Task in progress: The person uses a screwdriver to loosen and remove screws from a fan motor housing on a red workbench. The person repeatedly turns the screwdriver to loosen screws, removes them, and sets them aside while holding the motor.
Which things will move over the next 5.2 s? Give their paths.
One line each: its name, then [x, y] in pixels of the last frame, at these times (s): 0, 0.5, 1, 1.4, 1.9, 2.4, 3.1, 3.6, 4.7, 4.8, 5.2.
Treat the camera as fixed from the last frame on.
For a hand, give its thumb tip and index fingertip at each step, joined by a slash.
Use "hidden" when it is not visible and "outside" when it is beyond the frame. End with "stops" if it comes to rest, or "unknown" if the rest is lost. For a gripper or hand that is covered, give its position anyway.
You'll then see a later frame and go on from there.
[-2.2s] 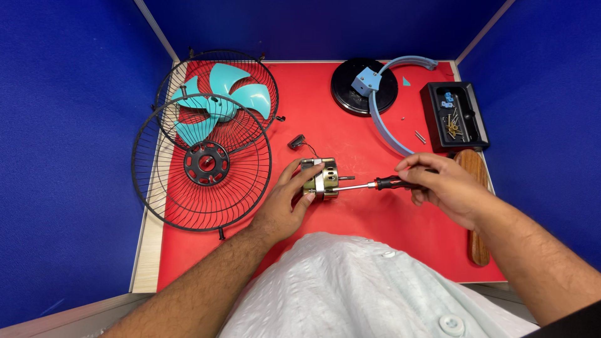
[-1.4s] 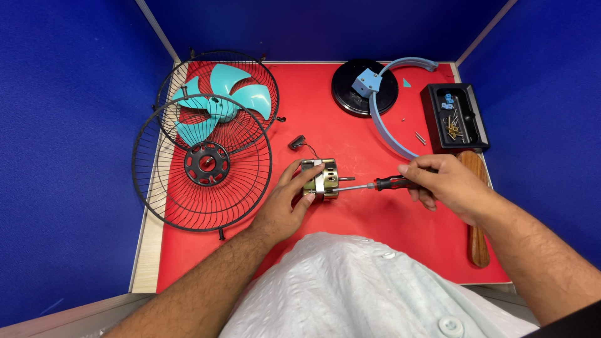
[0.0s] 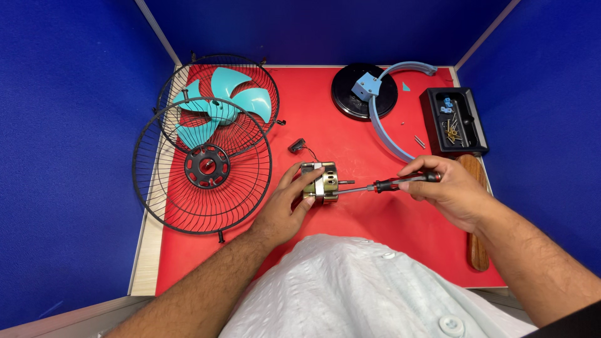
right hand: [403, 184]/[402, 178] [402, 184]/[400, 180] [403, 175]/[401, 182] [404, 171]/[400, 185] [408, 170]/[397, 171] [401, 185]/[399, 176] [407, 181]/[401, 178] [405, 180]/[401, 179] [406, 178]/[400, 178] [405, 172]/[405, 191] [403, 188]/[400, 178]

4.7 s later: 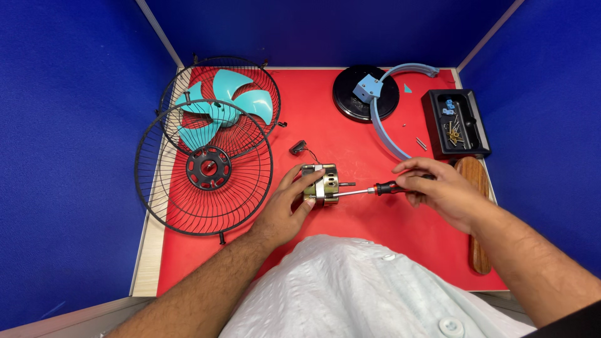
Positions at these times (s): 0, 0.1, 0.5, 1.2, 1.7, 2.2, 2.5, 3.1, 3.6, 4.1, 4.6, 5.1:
right hand: [407, 180]/[401, 179] [406, 173]/[407, 193] [404, 190]/[402, 179] [406, 184]/[400, 178] [400, 192]/[397, 185] [399, 184]/[399, 189] [405, 181]/[399, 182] [403, 182]/[399, 182] [399, 180]/[399, 183] [401, 177]/[406, 193] [401, 179]/[398, 192] [401, 190]/[398, 183]

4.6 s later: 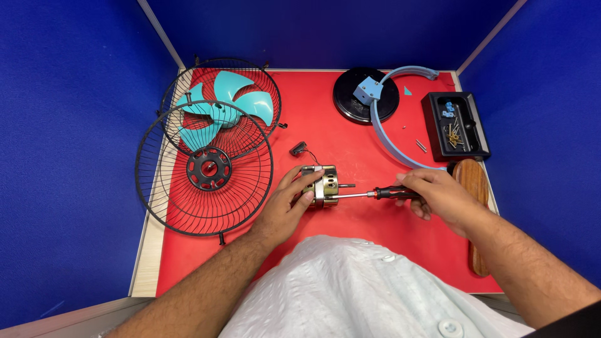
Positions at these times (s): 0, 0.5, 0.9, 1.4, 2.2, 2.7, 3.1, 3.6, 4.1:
right hand: [402, 180]/[398, 193] [401, 192]/[398, 184] [402, 193]/[398, 190] [404, 181]/[402, 188] [401, 198]/[399, 187] [403, 193]/[399, 187] [403, 184]/[405, 197] [399, 185]/[404, 207] [404, 184]/[398, 190]

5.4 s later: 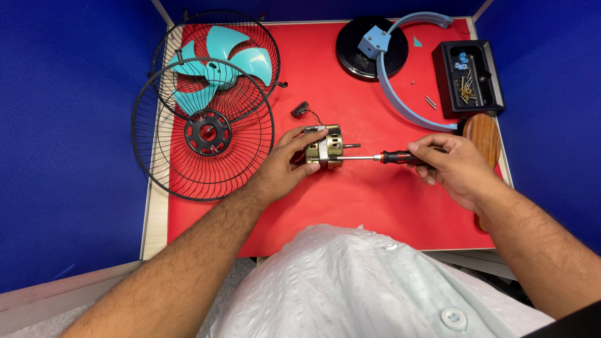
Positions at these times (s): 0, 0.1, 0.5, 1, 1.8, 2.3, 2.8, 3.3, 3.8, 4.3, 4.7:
screwdriver with black and red handle: [390, 157] [390, 156] [393, 162] [402, 161] [405, 173] [402, 165] [410, 165] [408, 156] stops
metal fan motor: [323, 146] [325, 147] [327, 147] [325, 145] [326, 145] [325, 144] [326, 146] [325, 143] [332, 132] [337, 135] [339, 137]
left hand: [316, 169]/[324, 131] [317, 169]/[326, 132] [318, 166]/[327, 132] [314, 164]/[306, 144] [307, 164]/[302, 163] [321, 171]/[319, 172] [322, 173]/[317, 172] [322, 174]/[319, 173] [330, 169]/[327, 169] [336, 172]/[332, 170] [337, 174]/[333, 174]
right hand: [413, 147]/[411, 153] [414, 151]/[411, 149] [416, 147]/[412, 166] [431, 151]/[425, 164] [424, 184]/[424, 172] [423, 174]/[421, 162] [417, 180]/[424, 173] [340, 164]/[338, 153] [349, 151]/[352, 147] [361, 159]/[361, 146] [362, 155]/[364, 150]

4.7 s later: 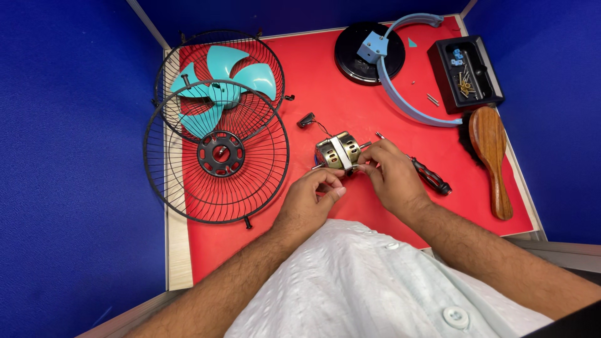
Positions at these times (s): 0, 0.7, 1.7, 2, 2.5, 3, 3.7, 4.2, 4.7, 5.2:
screwdriver with black and red handle: [416, 165] [416, 165] [416, 165] [416, 165] [416, 165] [405, 182] [407, 184] [412, 172] [413, 164] [412, 164]
metal fan motor: [339, 154] [326, 158] [326, 158] [326, 158] [326, 158] [327, 170] [330, 168] [340, 160] [341, 165] [341, 152]
long silver screw: [357, 165] [382, 166] [416, 96] [414, 92] [411, 109] [421, 109] stops
left hand: [342, 190]/[338, 189] [374, 172]/[368, 172] [352, 188]/[346, 189] [336, 191]/[331, 193] [338, 185]/[333, 187] [322, 187]/[303, 154] [341, 196]/[320, 145] [349, 184]/[334, 137] [355, 179]/[334, 153] [354, 177]/[342, 132]
right hand: [364, 167]/[366, 162] [383, 169]/[371, 172] [411, 102]/[416, 98] [411, 97]/[415, 95] [417, 113]/[423, 104] [404, 175]/[414, 155] [404, 183]/[411, 167] [409, 178]/[415, 161] [410, 173]/[417, 158] [410, 172]/[417, 158]

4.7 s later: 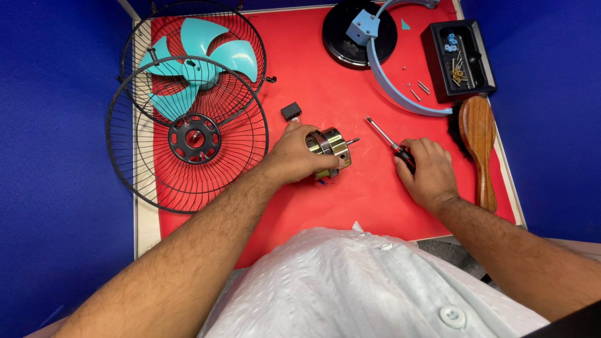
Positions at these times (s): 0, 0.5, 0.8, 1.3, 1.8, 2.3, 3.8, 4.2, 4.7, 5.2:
screwdriver with black and red handle: [401, 152] [401, 152] [403, 148] [410, 162] [402, 157] [368, 171] [378, 138] [397, 141] [391, 154] [386, 161]
metal fan motor: [327, 152] [327, 139] [321, 141] [325, 142] [332, 161] [331, 179] [325, 158] [321, 154] stops
left hand: [340, 167]/[320, 139] [340, 165]/[328, 118] [329, 166]/[324, 122] [337, 165]/[311, 117] [338, 187]/[327, 143] [347, 185]/[319, 165] [318, 165]/[319, 143] [315, 157]/[310, 146] stops
right hand: [397, 161]/[404, 147] [397, 161]/[404, 146] [399, 157]/[402, 145] [404, 170]/[409, 160] [394, 164]/[397, 159] [349, 171]/[345, 173] [374, 146]/[370, 136] [399, 152]/[404, 139] [405, 165]/[397, 147] [400, 169]/[394, 156]

